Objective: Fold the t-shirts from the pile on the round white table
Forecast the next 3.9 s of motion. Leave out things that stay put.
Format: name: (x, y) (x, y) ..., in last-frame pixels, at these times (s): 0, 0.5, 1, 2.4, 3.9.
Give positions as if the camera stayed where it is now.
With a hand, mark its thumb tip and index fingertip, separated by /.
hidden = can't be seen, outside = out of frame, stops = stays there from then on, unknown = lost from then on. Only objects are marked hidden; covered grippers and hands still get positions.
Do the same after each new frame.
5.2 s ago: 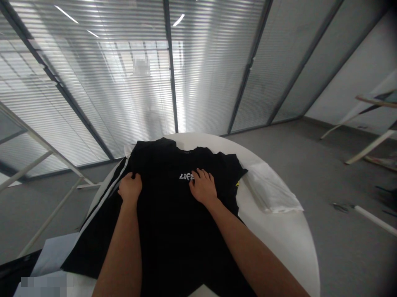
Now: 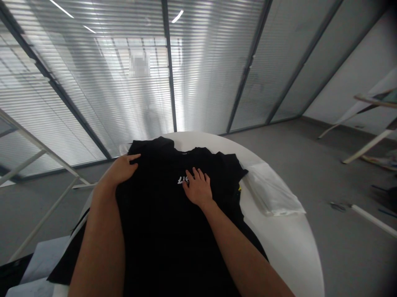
left hand: (137, 163)/(140, 154) (149, 157)/(151, 146) (151, 163)/(151, 159) (147, 160)/(148, 161) (166, 170)/(165, 161)

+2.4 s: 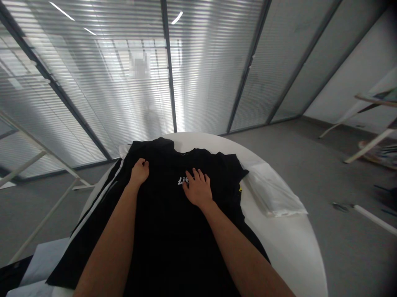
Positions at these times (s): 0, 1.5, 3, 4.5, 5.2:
left hand: (148, 161)/(148, 162) (166, 170)/(165, 162) (171, 171)/(169, 163) stops
right hand: (184, 182)/(187, 172) (187, 180)/(187, 171) (235, 169)/(238, 165) (236, 167)/(240, 166) (225, 174)/(223, 166)

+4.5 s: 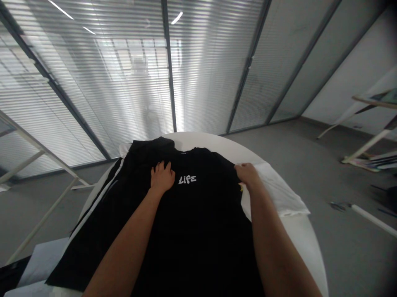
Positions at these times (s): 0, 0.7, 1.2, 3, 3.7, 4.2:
right hand: (236, 167)/(240, 166) (225, 174)/(224, 165) (222, 174)/(226, 163) (244, 154)/(241, 154) (203, 173)/(201, 167) (213, 172)/(217, 163)

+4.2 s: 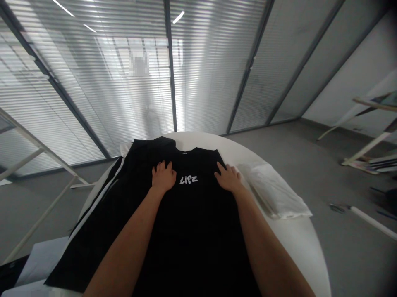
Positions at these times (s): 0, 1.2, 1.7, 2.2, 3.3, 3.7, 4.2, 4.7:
black t-shirt with white and yellow print: (189, 215) (192, 215) (193, 215) (188, 219) (187, 220) (180, 222) (172, 224) (172, 222)
left hand: (173, 171)/(171, 162) (172, 171)/(172, 163) (172, 172)/(172, 163) (188, 164)/(193, 157) (182, 174)/(181, 156) (173, 164)/(170, 149) (157, 170)/(155, 155) (151, 171)/(151, 166)
right hand: (215, 173)/(218, 163) (219, 171)/(216, 168) (213, 174)/(206, 159) (199, 175)/(192, 159) (201, 207)/(192, 188) (194, 205)/(186, 195) (172, 224)/(162, 212) (191, 201)/(188, 199)

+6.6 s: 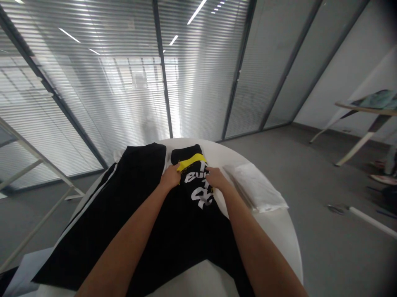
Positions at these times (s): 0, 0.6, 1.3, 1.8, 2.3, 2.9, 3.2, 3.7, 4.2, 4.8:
black t-shirt with white and yellow print: (189, 206) (183, 214) (180, 215) (182, 215) (186, 207) (184, 219) (183, 223) (180, 221) (180, 224) (177, 226)
left hand: (179, 170)/(180, 164) (173, 203)/(175, 188) (171, 202)/(175, 195) (171, 211)/(177, 199) (173, 234)/(177, 197) (160, 233)/(174, 223) (156, 224)/(171, 221) (156, 194)/(160, 194) (178, 211)/(180, 184) (183, 215)/(181, 184)
right hand: (208, 175)/(205, 170) (193, 198)/(198, 186) (191, 204)/(195, 188) (203, 213)/(200, 188) (205, 197)/(211, 183) (201, 193)/(203, 190) (201, 186)/(196, 187) (200, 191)/(198, 188) (200, 193)/(190, 188) (195, 205)/(193, 171)

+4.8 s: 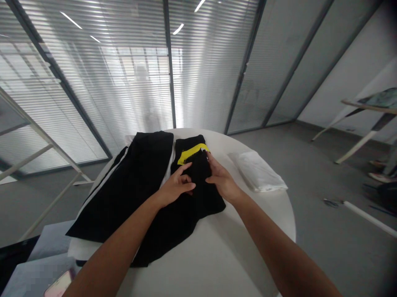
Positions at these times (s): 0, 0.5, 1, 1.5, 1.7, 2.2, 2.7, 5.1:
black t-shirt with white and yellow print: (189, 196) (188, 195) (187, 196) (184, 195) (184, 192) (186, 191) (195, 207) (195, 174)
left hand: (196, 185)/(192, 164) (203, 198)/(195, 165) (186, 178)/(190, 167) (172, 164)/(174, 159) (169, 162)/(171, 156) (170, 166)/(172, 157) (196, 207)/(208, 201) (187, 169)/(183, 162)
right hand: (206, 178)/(204, 152) (206, 168)/(207, 155) (205, 177)/(202, 154) (189, 196)/(190, 167) (203, 182)/(196, 170) (217, 176)/(210, 171) (254, 259)/(228, 243) (209, 164)/(214, 159)

